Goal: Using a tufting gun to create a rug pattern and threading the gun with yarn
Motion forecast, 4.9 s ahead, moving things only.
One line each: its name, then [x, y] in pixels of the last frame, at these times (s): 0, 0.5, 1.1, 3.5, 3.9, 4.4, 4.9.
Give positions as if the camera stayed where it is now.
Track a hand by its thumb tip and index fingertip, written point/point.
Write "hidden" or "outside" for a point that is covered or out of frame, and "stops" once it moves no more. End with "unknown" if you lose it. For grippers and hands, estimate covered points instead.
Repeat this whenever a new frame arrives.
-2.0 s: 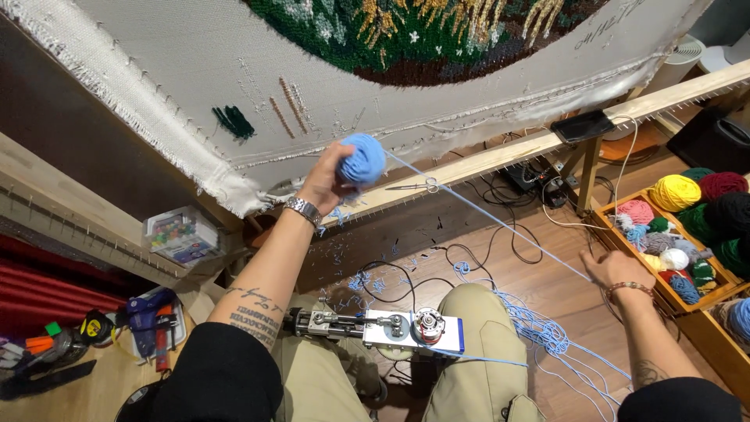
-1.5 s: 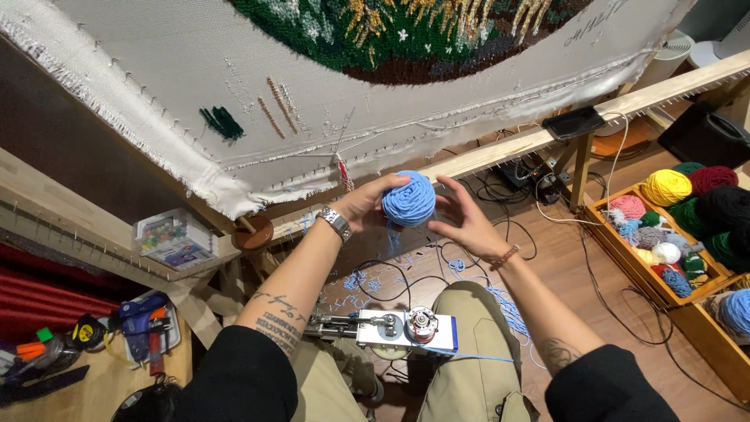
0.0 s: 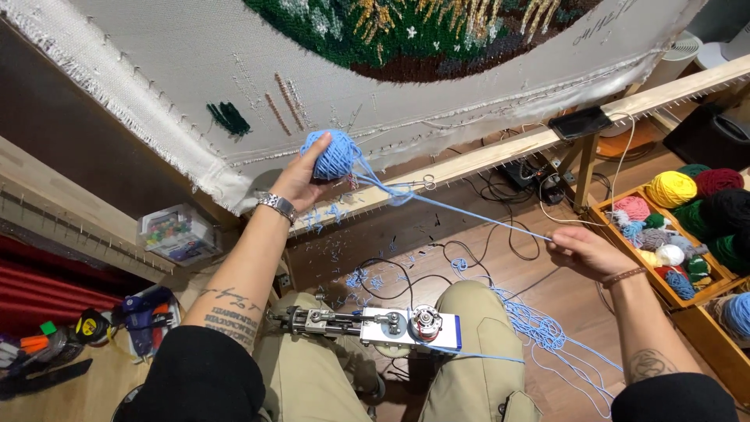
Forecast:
light blue yarn ball: [330, 155] [316, 131] [376, 130] [386, 173] [461, 181] [437, 209] [401, 201]
left hand: [329, 138]/[336, 142] [324, 125]/[308, 108] [365, 106]/[391, 115] [388, 159]/[391, 166] [461, 166]/[467, 172] [446, 214]/[445, 185] [401, 199]/[408, 189]
right hand: [550, 237]/[560, 253] [582, 243]/[583, 254] [498, 223]/[499, 222] outside [480, 223]/[483, 191] [521, 184]/[511, 193] [653, 198]/[651, 206]

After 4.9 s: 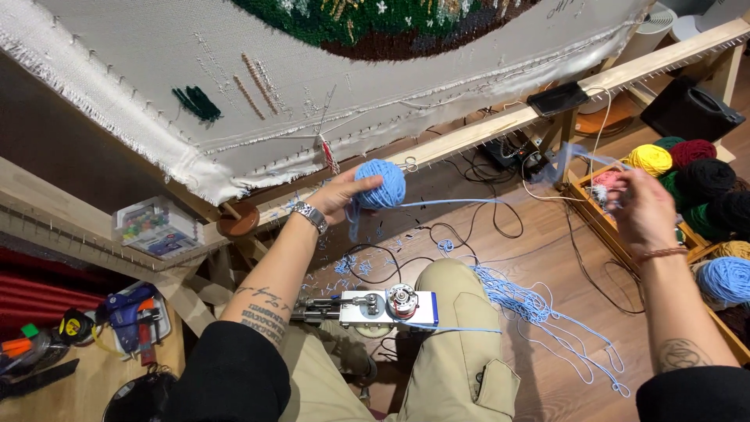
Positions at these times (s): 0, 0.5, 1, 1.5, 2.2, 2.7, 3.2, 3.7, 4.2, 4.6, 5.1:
light blue yarn ball: [380, 184] [346, 189] [406, 175] [356, 170] [331, 176] [415, 177] [424, 188] [382, 178] [347, 165] [335, 175] [354, 151]
left hand: [379, 181]/[387, 172] [351, 183]/[354, 170] [401, 171]/[402, 153] [362, 161]/[352, 153] [328, 174]/[328, 154] [399, 205]/[428, 164] [432, 217]/[428, 159] [394, 182]/[379, 158] [336, 162]/[356, 147] [329, 171]/[339, 161] [354, 154]/[356, 142]
right hand: [622, 170]/[621, 177] [713, 232]/[701, 225] [461, 193]/[470, 152] [476, 168]/[464, 176] [714, 247]/[709, 239] [523, 198]/[531, 177] [441, 186]/[440, 196] [488, 170]/[482, 179] [569, 184]/[570, 197] [652, 194]/[647, 203] [567, 213]/[585, 209]

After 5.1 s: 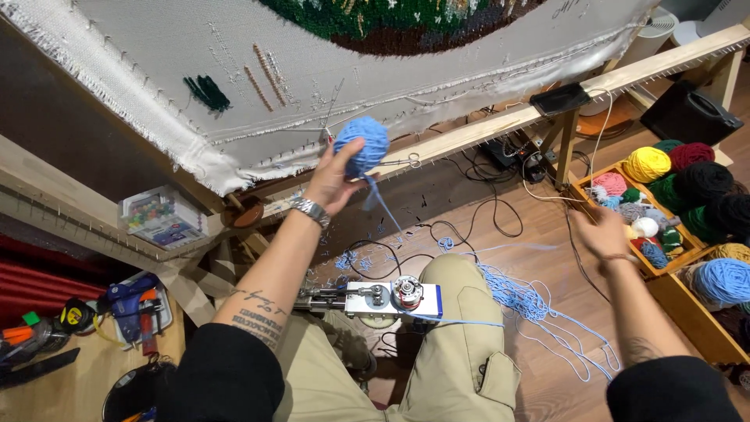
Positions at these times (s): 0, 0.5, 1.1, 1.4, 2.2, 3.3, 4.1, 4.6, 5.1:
light blue yarn ball: [362, 144] [401, 115] [341, 134] [334, 140] [301, 138] [402, 209] [350, 179] [322, 182] [362, 171]
left hand: [363, 146]/[364, 135] [388, 105]/[402, 114] [341, 130]/[328, 136] [337, 136]/[330, 127] [295, 119]/[310, 133] [409, 192]/[417, 191] [348, 170]/[360, 167] [320, 178]/[323, 163] [362, 160]/[372, 160]
right hand: [570, 210]/[587, 207] [401, 217]/[390, 214] [530, 186]/[520, 191] [591, 195]/[588, 201] [694, 324]/[673, 305] [408, 227]/[400, 181] [570, 154]/[561, 158] [737, 186]/[728, 187] [654, 200]/[664, 196]

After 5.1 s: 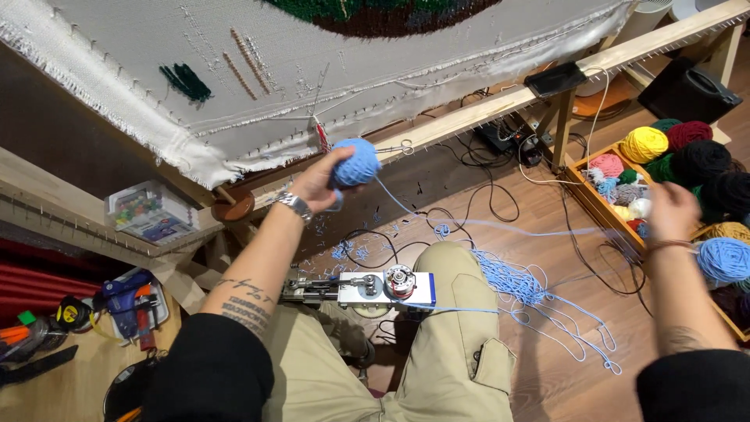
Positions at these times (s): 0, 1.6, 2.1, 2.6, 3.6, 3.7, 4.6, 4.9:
light blue yarn ball: [354, 163] [339, 163] [314, 175] [301, 162] [429, 134] [432, 130] [431, 118] [431, 118]
left hand: [353, 152]/[364, 151] [332, 158]/[345, 153] [307, 170]/[313, 163] [294, 154]/[300, 150] [419, 118]/[407, 142] [415, 123]/[397, 142] [403, 109]/[409, 108] [393, 131]/[397, 126]
right hand: [654, 185]/[664, 180] [649, 191]/[659, 206] unknown

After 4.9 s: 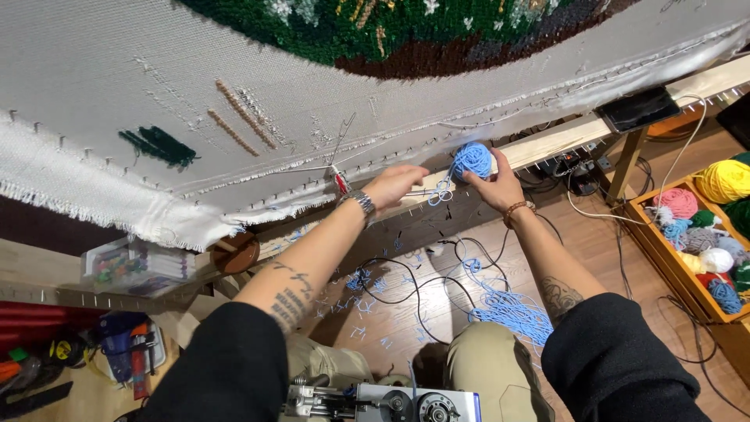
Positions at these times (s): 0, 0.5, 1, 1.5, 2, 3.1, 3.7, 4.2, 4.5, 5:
left hand: [425, 181]/[429, 171] [326, 242]/[336, 232] [294, 293]/[299, 283] [260, 319]/[268, 308] outside [303, 372]/[312, 354] [285, 415]/[294, 400] [281, 421]/[289, 394] [281, 420]/[288, 388] [285, 404]/[295, 375]
right hand: [461, 173]/[488, 150] [460, 194]/[477, 173] [427, 257]/[425, 244] [480, 405]/[479, 396] outside [346, 386]/[330, 321] [314, 413]/[312, 401] [320, 410]/[316, 392] [315, 407]/[310, 393] [293, 419]/[283, 386]

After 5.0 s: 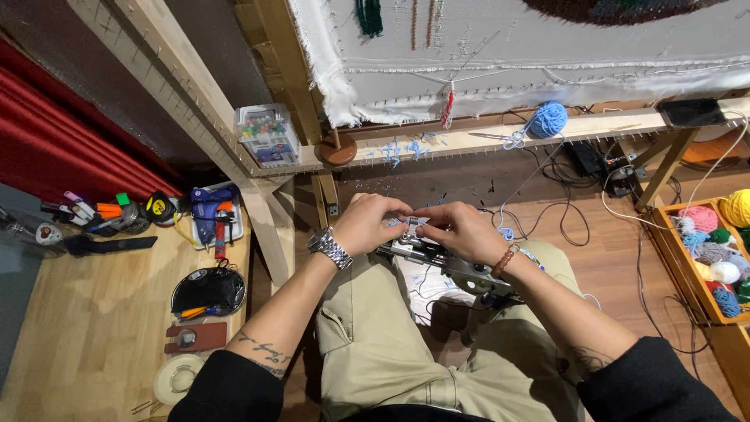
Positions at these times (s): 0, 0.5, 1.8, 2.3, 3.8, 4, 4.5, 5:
wire yarn threader with red and white tassel: [450, 95] [450, 95] hidden [363, 193] hidden hidden hidden hidden
left hand: [406, 228]/[412, 214] [400, 203]/[402, 201] [496, 30]/[494, 29] [357, 196]/[371, 192] [360, 234]/[357, 221] [364, 227]/[367, 207] [385, 221]/[389, 211] [389, 220]/[394, 207]
right hand: [421, 228]/[409, 212] [407, 211]/[402, 212] [529, 98]/[515, 102] [455, 137]/[446, 139] [377, 229]/[385, 232] [375, 225]/[389, 224] [411, 208]/[406, 195] [403, 211]/[395, 217]

